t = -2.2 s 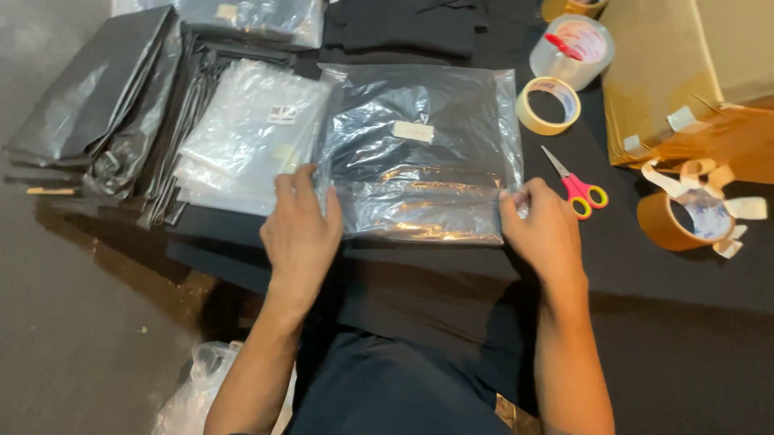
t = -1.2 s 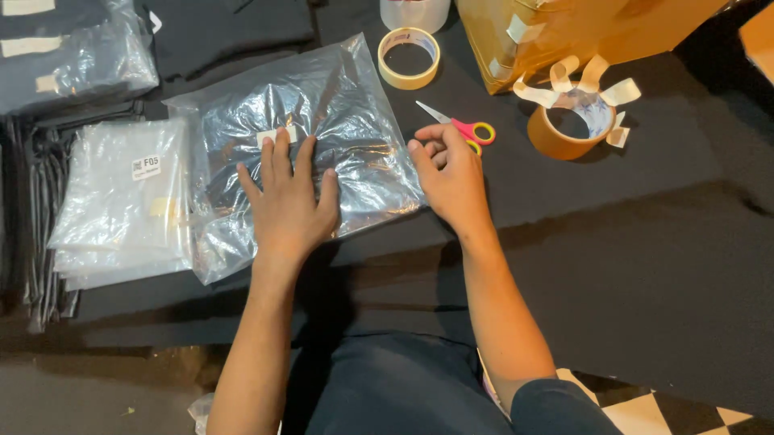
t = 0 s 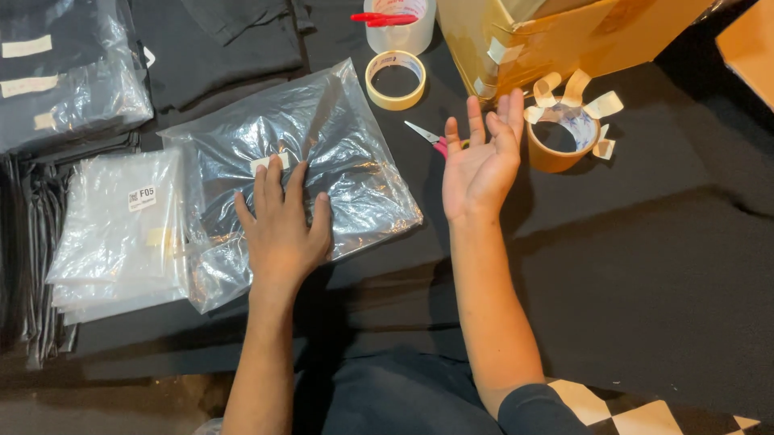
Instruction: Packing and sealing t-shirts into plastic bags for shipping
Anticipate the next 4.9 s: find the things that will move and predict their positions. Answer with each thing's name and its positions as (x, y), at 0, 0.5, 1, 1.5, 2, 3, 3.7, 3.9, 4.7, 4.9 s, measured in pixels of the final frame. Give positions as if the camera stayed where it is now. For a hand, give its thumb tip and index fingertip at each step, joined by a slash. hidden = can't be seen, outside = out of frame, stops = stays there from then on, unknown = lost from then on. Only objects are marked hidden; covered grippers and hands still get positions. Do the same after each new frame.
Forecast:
strip of masking tape: (531, 114) (524, 111) (518, 106) (476, 97) (299, 168) (293, 199) (299, 199) (302, 201) stops
left hand: (324, 197)/(301, 166) (324, 197)/(302, 165) (324, 197)/(303, 166) (327, 198)/(305, 166) (264, 189)/(265, 161) (258, 202)/(261, 187) (258, 209)/(264, 196) (260, 213)/(267, 200) (263, 212)/(262, 193) (268, 211)/(265, 191)
right hand: (491, 116)/(520, 90) (476, 122)/(520, 100) (475, 124)/(500, 96) (471, 127)/(475, 97) (318, 194)/(305, 179) (302, 201)/(291, 163) (312, 188)/(298, 174) (316, 190)/(300, 176) (306, 196)/(290, 189) (305, 200)/(290, 191)

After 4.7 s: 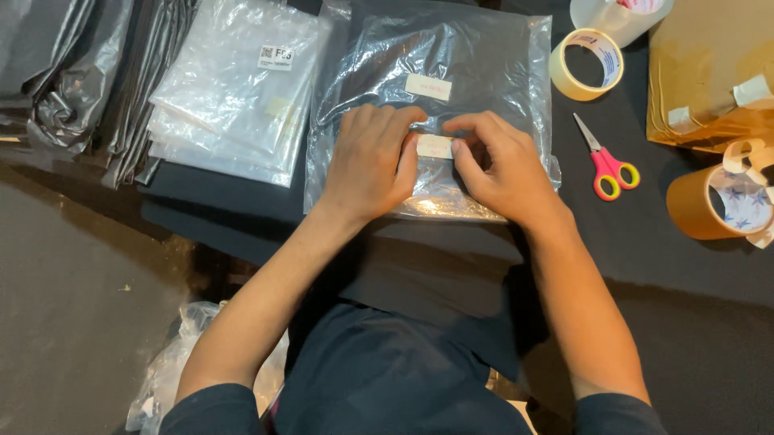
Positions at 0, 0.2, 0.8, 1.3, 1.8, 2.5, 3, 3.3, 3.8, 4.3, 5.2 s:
black t-shirt packed in clear bag: (429, 111) (433, 109) (431, 108) (430, 110) (434, 112) (456, 35) outside outside outside stops
strip of masking tape: (434, 146) (436, 146) (434, 146) (425, 147) (428, 145) (418, 78) outside outside outside stops
clear plastic bag with labels: (238, 75) (238, 75) (238, 75) (238, 75) (238, 75) (238, 75) (238, 75) (238, 75) (238, 75) (238, 75) (260, 53)
left hand: (411, 137)/(422, 117) (415, 139)/(425, 117) (411, 139)/(418, 115) (406, 130)/(396, 88) (351, 114)/(319, 66) (316, 11)/outside outside outside outside (178, 2)/outside (318, 92)/(322, 70)
right hand: (457, 141)/(445, 126) (456, 145)/(445, 129) (456, 146)/(450, 116) (450, 148)/(479, 94) (497, 126)/(536, 113) (549, 0)/outside outside outside outside outside (329, 53)/(333, 24)

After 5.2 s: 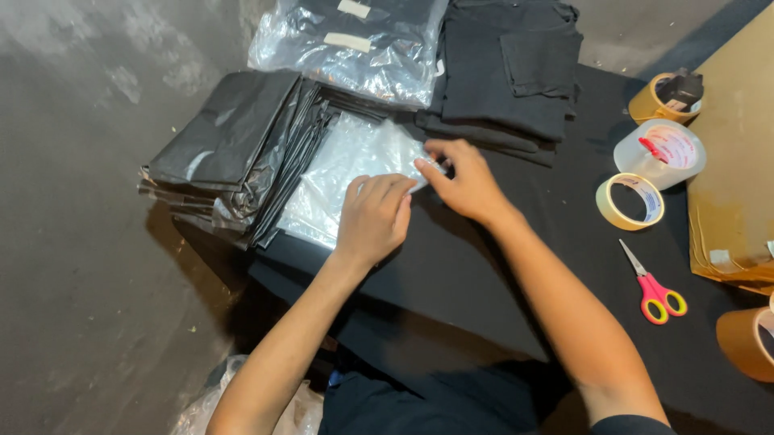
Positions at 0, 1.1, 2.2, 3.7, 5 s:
clear plastic bag with labels: (369, 163) (483, 197) (440, 180) (454, 170) (424, 201)
left hand: (409, 197)/(415, 181) (445, 261)/(444, 231) (377, 202)/(383, 192) (414, 136)/(418, 137) (290, 214)/(293, 205)
right hand: (420, 168)/(425, 148) (457, 248)/(445, 241) (507, 215)/(494, 211) (469, 236)/(472, 230) (532, 140)/(515, 133)

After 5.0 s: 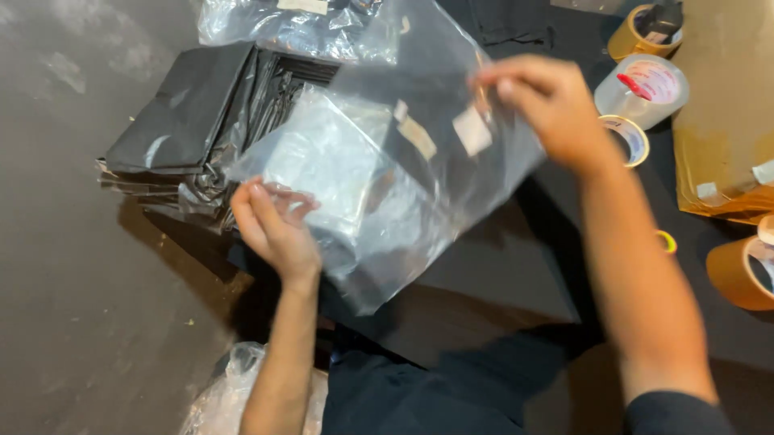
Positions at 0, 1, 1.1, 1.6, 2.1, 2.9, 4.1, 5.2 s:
clear plastic bag with labels: (393, 163) (367, 120) (368, 119) (370, 123) (371, 141) (354, 140) (365, 122) (370, 147)
folded black t-shirt: (490, 27) (490, 27) (490, 27) (491, 44) (526, 23) (431, 180) (451, 185) (425, 150)
left hand: (256, 191)/(260, 182) (352, 218)/(321, 191) (347, 221)/(312, 194) (424, 230)/(418, 197) (485, 224)/(458, 188) (403, 132)/(444, 134) (378, 177)/(403, 176) (402, 142)/(425, 138)
right hand: (498, 85)/(481, 80) (484, 92)/(489, 28) (483, 77)/(488, 22) (496, 68)/(484, 22) (573, 10)/(581, 38) (430, 143)/(413, 143) (468, 169)/(461, 131) (487, 169)/(468, 126)

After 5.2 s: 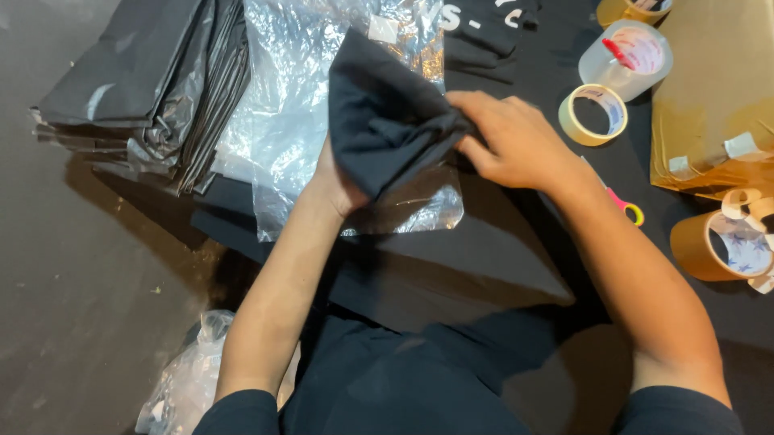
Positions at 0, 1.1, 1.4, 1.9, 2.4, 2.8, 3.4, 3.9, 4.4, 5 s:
clear plastic bag with labels: (339, 115) (323, 73) (399, 30) (355, 22) (357, 50) (370, 62) (363, 63) (380, 74) (377, 77) (372, 63)
folded black t-shirt: (389, 118) (544, 73) (565, 72) (549, 71) (542, 76) (540, 84) (430, 145) (477, 162) (459, 159) (429, 121)
left hand: (372, 111)/(397, 107) (335, 22)/outside outside (435, 54)/(402, 14) (454, 63)/(411, 49) (424, 130)/(423, 101) (384, 114)/(379, 105) (406, 113)/(410, 103) (455, 120)/(470, 108) (478, 120)/(487, 106)
right hand: (459, 143)/(441, 97) (562, 62)/(580, 36) (587, 56)/(590, 36) (558, 68)/(565, 45) (556, 67)/(557, 53) (557, 68)/(564, 44) (493, 180)/(471, 159) (502, 177)/(499, 154) (470, 140)/(479, 131) (466, 124)/(482, 136)

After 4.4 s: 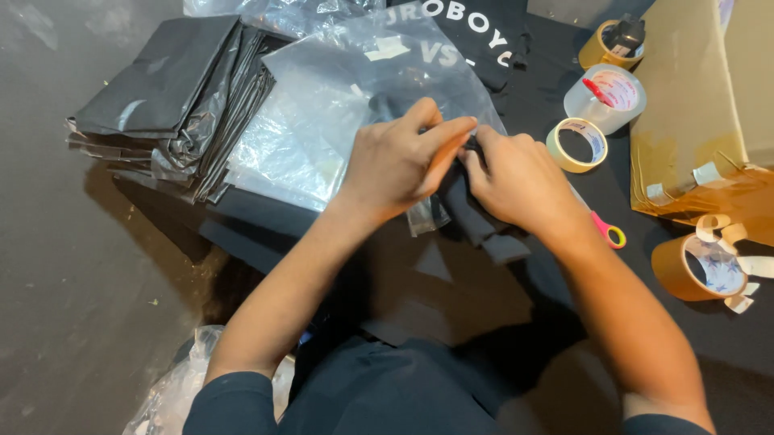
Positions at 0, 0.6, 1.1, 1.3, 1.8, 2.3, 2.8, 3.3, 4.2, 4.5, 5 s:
clear plastic bag with labels: (389, 97) (384, 85) (444, 97) (435, 98) (412, 138) (418, 160) (421, 159) (428, 162) (422, 160) stops
folded black t-shirt: (460, 175) (432, 141) (462, 126) (452, 121) (397, 136) (401, 148) (412, 147) (412, 151) stops
left hand: (458, 136)/(471, 126) (479, 137)/(486, 126) (520, 157)/(536, 145) (511, 173)/(524, 163) (460, 186)/(472, 175) (427, 244)/(441, 201) (412, 236)/(420, 214) (426, 246)/(438, 205) (425, 252)/(432, 216) stops
right hand: (470, 157)/(478, 151) (466, 145)/(481, 156) (520, 120)/(511, 114) (499, 157)/(495, 113) (419, 131)/(428, 83) (473, 228)/(457, 167) (501, 195)/(486, 187) (436, 210)/(434, 167) (450, 202)/(450, 149) stops

